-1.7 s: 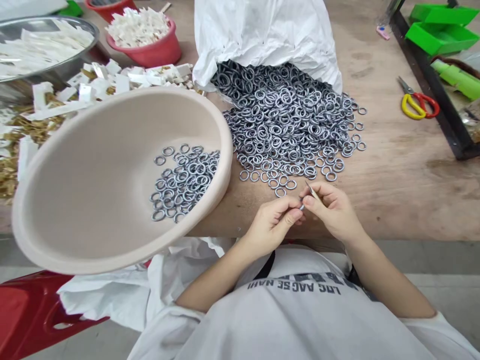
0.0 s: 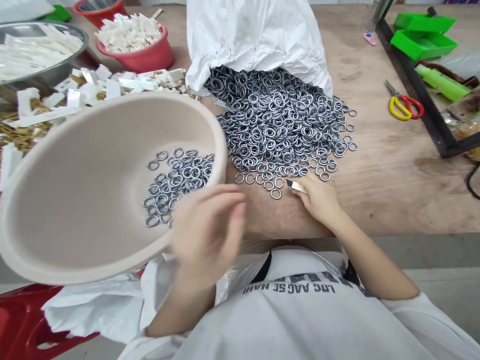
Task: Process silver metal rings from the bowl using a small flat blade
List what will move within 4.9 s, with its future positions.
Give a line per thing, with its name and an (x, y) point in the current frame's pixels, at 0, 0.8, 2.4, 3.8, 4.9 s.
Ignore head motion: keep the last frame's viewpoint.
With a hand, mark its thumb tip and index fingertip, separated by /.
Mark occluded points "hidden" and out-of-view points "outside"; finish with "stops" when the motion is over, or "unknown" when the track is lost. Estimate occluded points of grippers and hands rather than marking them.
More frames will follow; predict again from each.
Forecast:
small flat blade with pale handle: (296, 186) (305, 200) (282, 183) (296, 212) (282, 192)
silver metal ring: hidden (289, 202) (192, 201) hidden hidden
left hand: (258, 212)/(261, 198) (290, 211)/(289, 213) (201, 206)/(171, 194) (292, 219)/(292, 225) (240, 218)/(242, 203)
right hand: (296, 191)/(291, 187) (301, 202)/(301, 208) (281, 187)/(284, 187) (297, 216)/(305, 226) (278, 199)/(281, 201)

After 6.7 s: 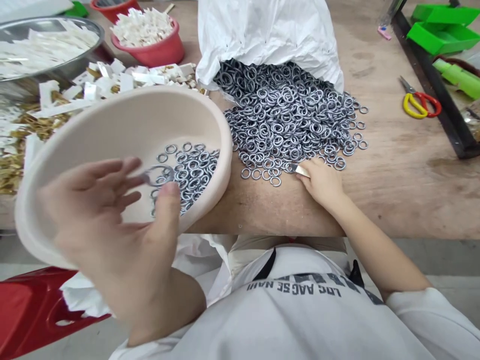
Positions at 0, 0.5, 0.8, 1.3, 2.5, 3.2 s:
small flat blade with pale handle: (300, 170) (308, 186) (304, 196) (296, 210) (299, 218) (329, 182)
left hand: (182, 195)/(147, 164) (295, 212)/(298, 204) (300, 215)/(295, 215) (294, 213)/(288, 217) (298, 226)/(290, 228) (258, 209)/(259, 194)
right hand: (301, 174)/(301, 170) (297, 191)/(297, 194) (291, 203)/(290, 198) (298, 213)/(304, 225) (299, 219)/(309, 231) (319, 185)/(323, 190)

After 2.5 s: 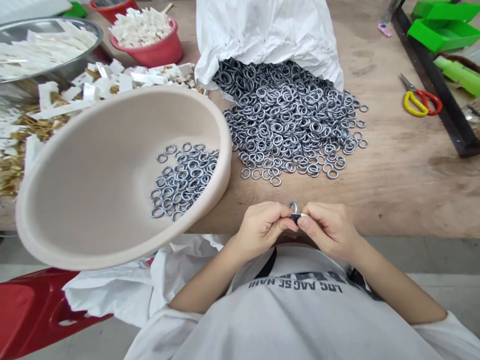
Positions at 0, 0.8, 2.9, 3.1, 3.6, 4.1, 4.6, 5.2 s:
small flat blade with pale handle: (299, 217) (330, 181) (280, 183) (292, 190) (309, 202) (316, 193) (304, 213) (311, 183)
silver metal ring: (275, 180) (275, 180) (275, 180) (280, 198) (296, 206) (301, 211) (297, 209) (270, 222)
left hand: (298, 226)/(291, 227) (258, 209)/(259, 193) (214, 204)/(193, 176) (281, 208)/(283, 199) (298, 212)/(296, 215) (302, 220)/(303, 223) (297, 221)/(301, 222) (276, 241)/(283, 236)
right hand: (300, 218)/(310, 230) (319, 184)/(323, 189) (281, 186)/(281, 182) (286, 195)/(287, 199) (298, 205)/(301, 206) (302, 200)/(302, 205) (302, 218)/(316, 229) (307, 187)/(312, 196)

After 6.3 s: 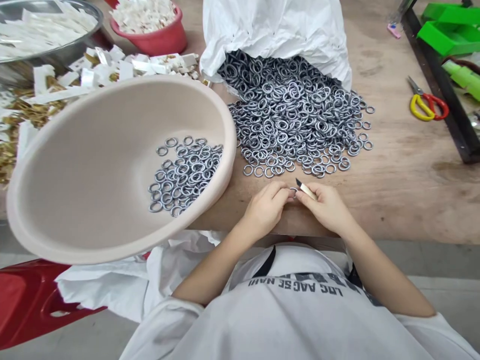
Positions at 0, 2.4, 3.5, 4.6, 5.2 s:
small flat blade with pale handle: (305, 189) (325, 167) (316, 200) (302, 207) (303, 210)
right hand: (299, 192)/(298, 196) (319, 171)/(319, 170) (301, 208)/(304, 195) (298, 212)/(310, 219) (298, 215)/(312, 223)

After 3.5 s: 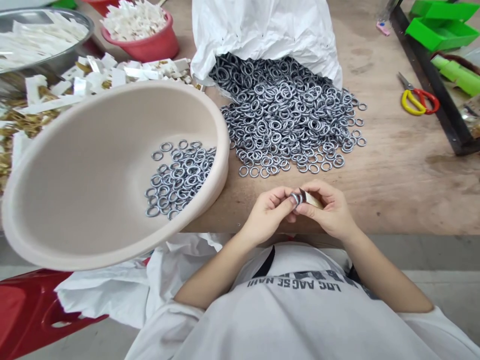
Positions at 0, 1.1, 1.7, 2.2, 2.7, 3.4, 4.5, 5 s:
small flat blade with pale handle: (309, 198) (297, 206) (297, 208) (297, 204) (302, 199) (321, 188) (305, 208) (322, 175)
pair of silver metal rings: (295, 199) (291, 197) (292, 198) (291, 196) (290, 197) (302, 197) (298, 199) (295, 223)
left hand: (300, 197)/(299, 203) (294, 194)/(291, 207) (295, 193)/(292, 207) (296, 197)/(292, 210) (293, 194)/(293, 207) (300, 207)/(301, 194) (303, 216)/(307, 216) (296, 247)/(306, 240)
right hand: (295, 207)/(298, 194) (292, 210)/(305, 217) (293, 213)/(306, 220) (298, 201)/(309, 211) (291, 207)/(294, 196) (306, 192)/(305, 194) (302, 212)/(318, 223) (323, 177)/(328, 193)

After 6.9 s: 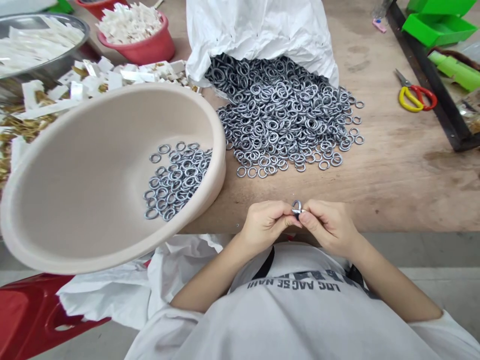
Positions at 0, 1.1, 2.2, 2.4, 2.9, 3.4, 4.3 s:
small flat blade with pale handle: (299, 211) (304, 165) (311, 191) (313, 185) (310, 194) (301, 206) (301, 207)
left hand: (302, 222)/(296, 224) (204, 189)/(164, 154) (297, 195)/(295, 199) (299, 202)/(298, 198) (292, 202)/(294, 200) (293, 204)/(293, 203) (293, 206)/(293, 207)
right hand: (302, 215)/(308, 227) (301, 170)/(304, 169) (299, 191)/(296, 192) (302, 188)/(301, 193) (299, 199)/(297, 198) (298, 210)/(307, 218) (299, 214)/(307, 222)

